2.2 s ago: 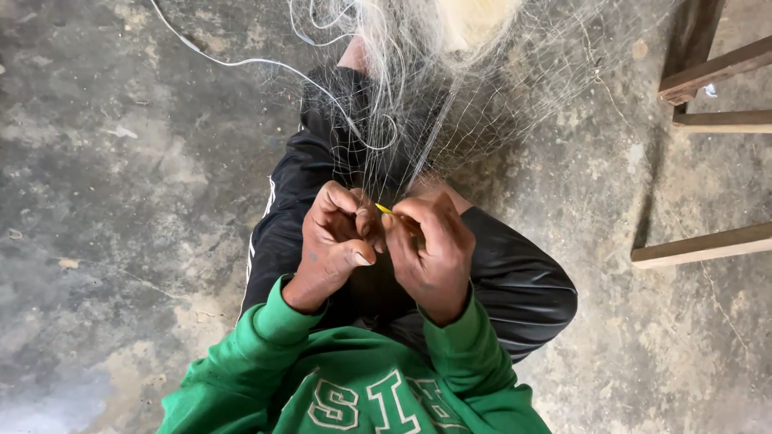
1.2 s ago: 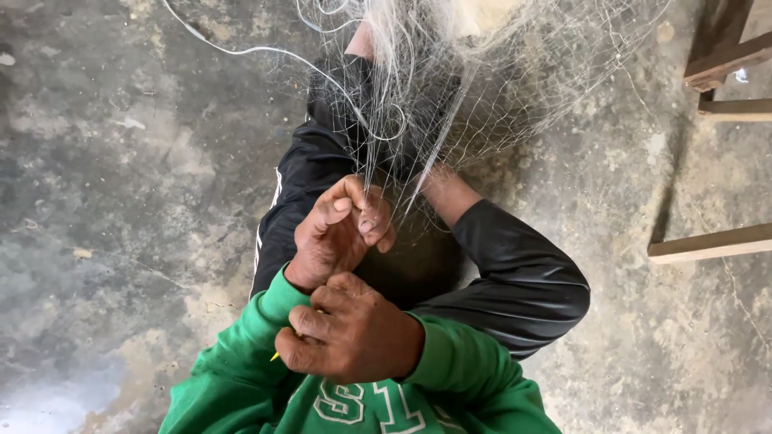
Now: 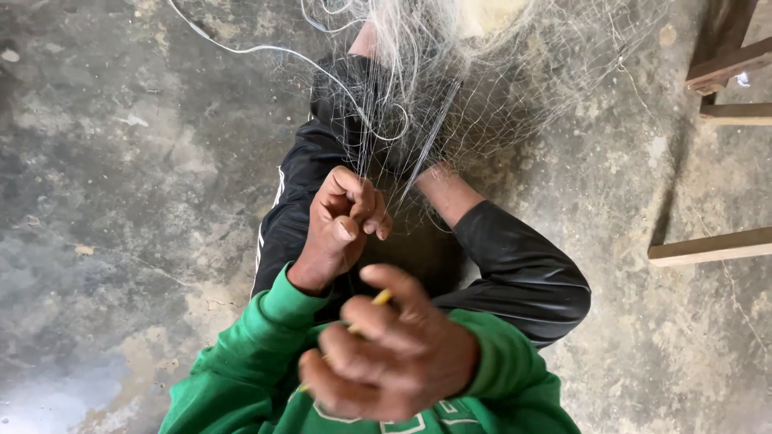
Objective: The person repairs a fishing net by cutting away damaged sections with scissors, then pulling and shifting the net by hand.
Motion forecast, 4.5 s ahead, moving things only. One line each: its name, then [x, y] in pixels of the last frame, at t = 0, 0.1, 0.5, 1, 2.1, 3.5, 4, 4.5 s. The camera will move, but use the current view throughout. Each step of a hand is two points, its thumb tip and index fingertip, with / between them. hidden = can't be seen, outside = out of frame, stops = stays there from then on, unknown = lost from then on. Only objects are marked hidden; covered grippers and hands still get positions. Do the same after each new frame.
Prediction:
white fishing net: [428, 72] [422, 75] [421, 71] [418, 70] [411, 64] [413, 74] [419, 68] [437, 71]
yellow netting needle: [352, 329] [387, 304] [391, 297] [392, 215] [395, 204] [508, 298] [518, 260] [449, 257]
left hand: [349, 226]/[356, 205] [331, 222]/[355, 204] [343, 227]/[374, 203] [368, 224]/[362, 210] [365, 198]/[384, 224] [365, 196]/[373, 215] [348, 195]/[361, 200] [373, 210]/[394, 181]
right hand: [321, 374]/[308, 363] [361, 343]/[362, 340] [390, 304]/[368, 306] [406, 216]/[395, 211] [391, 208]/[393, 187] [507, 301]/[503, 292] [527, 271]/[516, 257] [452, 264]/[445, 250]

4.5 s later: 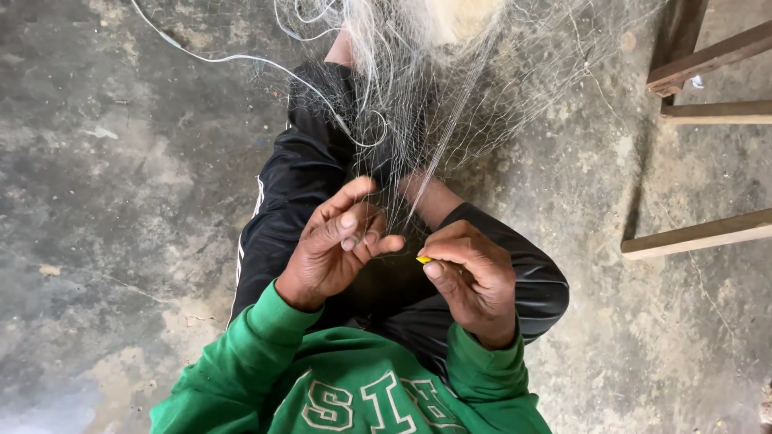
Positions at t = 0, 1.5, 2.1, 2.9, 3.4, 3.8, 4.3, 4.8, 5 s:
yellow netting needle: [426, 259] [382, 211] [376, 227] [463, 213] [370, 283] [409, 221] [378, 285] [383, 208] [374, 223]
left hand: [350, 216]/[371, 186] [342, 206]/[350, 210] [356, 227]/[349, 212] [348, 237]/[337, 217] [349, 213]/[353, 218] [343, 209]/[348, 205] [348, 196]/[353, 207] [345, 198]/[357, 206] [352, 198]/[363, 207]
right hand: [430, 265]/[422, 252] [392, 213]/[381, 190] [368, 220]/[368, 207] [473, 218]/[458, 213] [373, 292]/[359, 262] [406, 226]/[401, 211] [389, 279]/[382, 282] [385, 204]/[386, 206] [360, 219]/[366, 200]

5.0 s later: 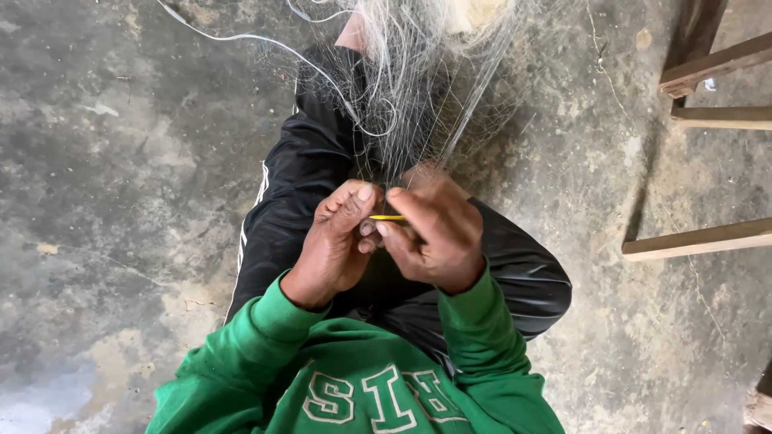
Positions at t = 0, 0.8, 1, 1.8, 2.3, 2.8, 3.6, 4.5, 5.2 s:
yellow netting needle: [392, 218] [439, 268] [416, 302] [401, 256] [400, 227] [403, 227] [413, 222] [598, 391] [401, 218]
left hand: [366, 190]/[376, 199] [354, 196]/[363, 185] [357, 203]/[367, 192] [354, 216]/[357, 217] [355, 217]/[363, 217] [360, 225]/[366, 223] [372, 219]/[372, 220] [385, 222]/[373, 216] [361, 191]/[363, 208]
right hand: [378, 213]/[385, 194] [427, 273]/[427, 256] [400, 308]/[388, 292] [404, 269]/[392, 246] [396, 229]/[395, 225] [398, 225]/[399, 221] [399, 221]/[414, 219] [718, 433]/[632, 424] [405, 214]/[411, 222]

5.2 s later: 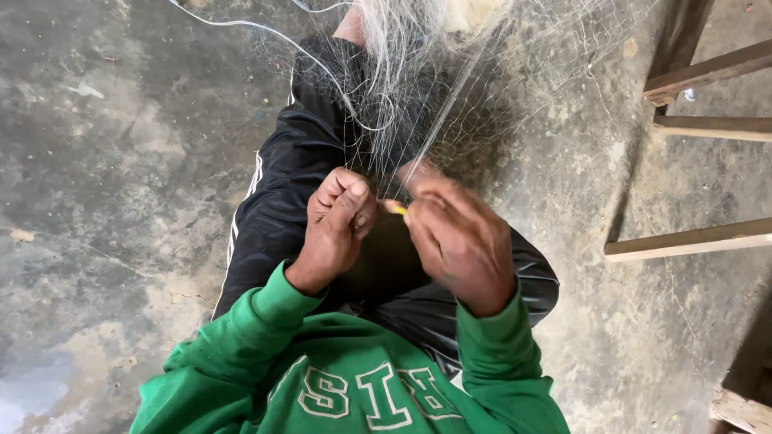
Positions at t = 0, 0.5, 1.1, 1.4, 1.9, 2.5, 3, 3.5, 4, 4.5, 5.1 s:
yellow netting needle: [403, 212] [392, 205] [373, 211] [409, 341] [388, 340] [360, 384] [346, 320] [401, 201] [396, 209] [394, 223] [654, 317]
left hand: [361, 184]/[363, 202] [360, 181]/[370, 199] [371, 182]/[382, 201] [349, 173]/[372, 182] [376, 170]/[372, 187] [375, 209]/[358, 174] [378, 223]/[363, 195] [379, 233]/[361, 214] [367, 227]/[362, 186] [373, 219]/[375, 178] [362, 211]/[361, 186]
right hand: [408, 208]/[413, 216] [393, 199]/[401, 206] [376, 210]/[374, 202] [428, 361]/[421, 356] [392, 338]/[386, 342] [367, 384]/[344, 380] [353, 322]/[341, 318] [402, 201]/[401, 192] [402, 202]/[404, 208] [384, 228]/[371, 219] [760, 379]/[718, 354]

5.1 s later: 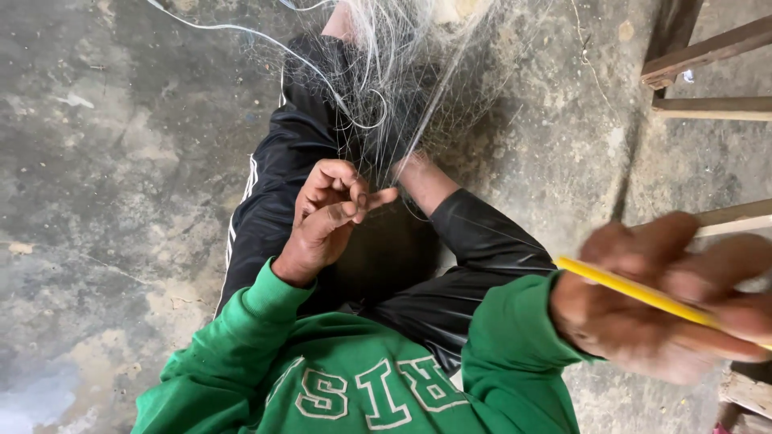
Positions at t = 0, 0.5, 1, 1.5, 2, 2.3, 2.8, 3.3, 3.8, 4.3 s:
white fishing net: [402, 60] [421, 104] [501, 184] [473, 134] [386, 37] [340, 35] [354, 32] [367, 36] [368, 37] [354, 67]
yellow netting needle: [651, 297] outside [437, 354] [363, 300] [317, 224] [294, 193] [298, 184] [308, 180] [307, 178] [290, 178]
blue-handled scissors: hidden hidden outside outside [461, 352] [457, 360] [456, 362] [455, 363] [438, 327] [409, 266]
left hand: [354, 205]/[352, 179] [371, 253]/[356, 233] [383, 330]/[404, 295] [364, 266]/[375, 255] [315, 193]/[326, 189] [294, 168]/[303, 161] [292, 160]/[301, 152] [306, 157]/[314, 160] [302, 153]/[315, 159] [273, 147]/[293, 155]
right hand: [762, 355]/[716, 331] outside [461, 374]/[472, 357] [480, 356]/[482, 343] [463, 367]/[469, 346] [449, 364]/[456, 359] [450, 363]/[453, 352] [448, 372]/[460, 356] [457, 340]/[460, 329] [404, 262]/[404, 243]

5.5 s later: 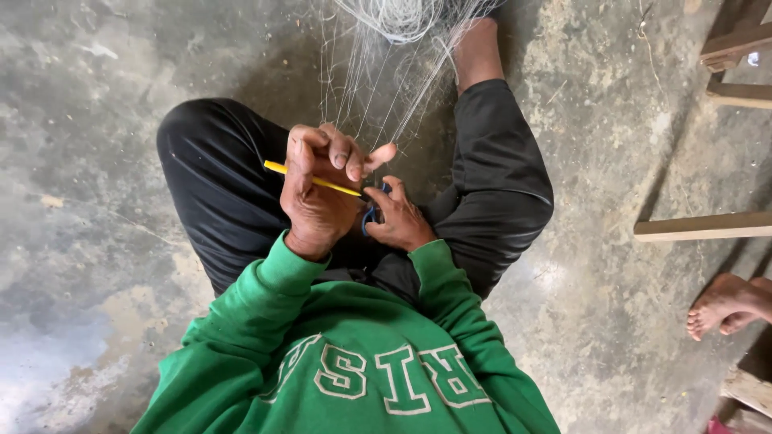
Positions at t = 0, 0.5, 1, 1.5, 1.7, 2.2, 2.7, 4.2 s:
white fishing net: [390, 42] [389, 31] [391, 30] [399, 33] [395, 33] [398, 26] [398, 24] [402, 21]
yellow netting needle: [315, 180] [309, 181] [311, 188] [325, 197] [323, 198] [328, 197] [329, 200] [322, 188]
blue-handled scissors: [375, 205] [373, 216] [420, 240] [402, 234] [398, 224] [400, 209] [402, 209] [402, 218]
left hand: [297, 143]/[318, 146] [293, 144]/[312, 146] [300, 161]/[322, 162] [317, 176]/[342, 177] [315, 176]/[339, 178] [325, 180]/[347, 181] [323, 181]/[347, 185] [313, 162]/[335, 165]
right hand: [368, 226]/[366, 191] [370, 228]/[369, 182] [427, 269]/[401, 241] [400, 265]/[399, 232] [396, 254]/[393, 225] [398, 232]/[394, 216] [402, 230]/[395, 217] [413, 241]/[397, 224]

